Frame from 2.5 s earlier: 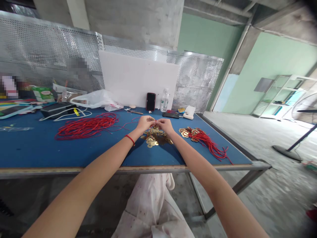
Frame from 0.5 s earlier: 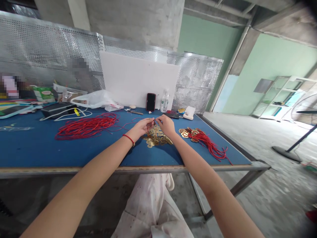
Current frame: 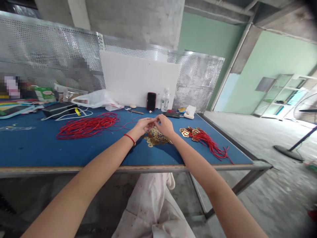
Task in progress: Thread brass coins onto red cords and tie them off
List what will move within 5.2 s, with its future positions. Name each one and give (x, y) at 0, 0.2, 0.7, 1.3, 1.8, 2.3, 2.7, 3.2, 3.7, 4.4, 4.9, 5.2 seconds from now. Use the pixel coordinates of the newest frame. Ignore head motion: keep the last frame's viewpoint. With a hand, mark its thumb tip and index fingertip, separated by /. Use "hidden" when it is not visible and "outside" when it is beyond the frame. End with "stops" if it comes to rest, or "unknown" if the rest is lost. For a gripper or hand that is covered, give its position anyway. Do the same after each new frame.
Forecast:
left hand: (157, 120)/(154, 120) (157, 121)/(155, 120) (158, 124)/(157, 122) (157, 123)/(157, 123) (158, 123)/(157, 122) (158, 124)/(156, 123) (156, 122)/(155, 122) (157, 121)/(154, 121) (159, 124)/(156, 122) (157, 126)/(157, 125) stops

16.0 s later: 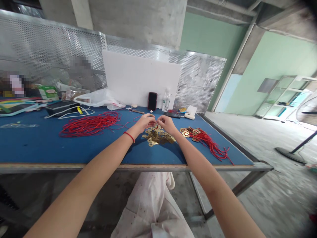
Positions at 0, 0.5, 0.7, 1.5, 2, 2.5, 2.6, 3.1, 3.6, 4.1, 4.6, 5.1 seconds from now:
single red cord with brass coins: (157, 124) (156, 123) (157, 124) (160, 125) (159, 122) (178, 119) (191, 126) hidden hidden hidden hidden hidden
left hand: (156, 121)/(154, 117) (155, 120)/(154, 117) (156, 121)/(155, 118) (156, 121)/(156, 118) (153, 117)/(151, 115) (151, 114)/(149, 115) (152, 115)/(149, 115) (153, 116)/(151, 117) (154, 116)/(151, 117) (156, 118)/(154, 119) (158, 120)/(156, 121) (158, 121)/(156, 123)
right hand: (158, 121)/(158, 123) (157, 120)/(158, 122) (159, 123)/(158, 124) (171, 110)/(169, 111) (157, 120)/(159, 123) (180, 119)/(179, 118) (191, 125)/(188, 124) (196, 133)/(197, 132) (193, 139)/(195, 139) (195, 129)/(198, 131) (192, 137)/(195, 137) (194, 140)/(197, 140)

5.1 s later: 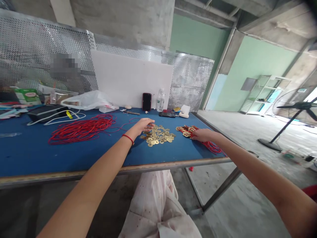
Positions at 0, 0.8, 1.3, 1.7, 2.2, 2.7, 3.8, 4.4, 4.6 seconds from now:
bundle of red cords with brass coins: (199, 138) (195, 137) (201, 136) (201, 136) (200, 137) (203, 137) (204, 136) (200, 126) (192, 118)
right hand: (191, 137)/(193, 137) (185, 132)/(186, 135) (196, 134)/(195, 134) (190, 137)/(193, 136) (192, 131)/(194, 133) (204, 139)/(207, 140) (198, 136)/(201, 136) (195, 122)/(196, 126) (190, 114)/(189, 117)

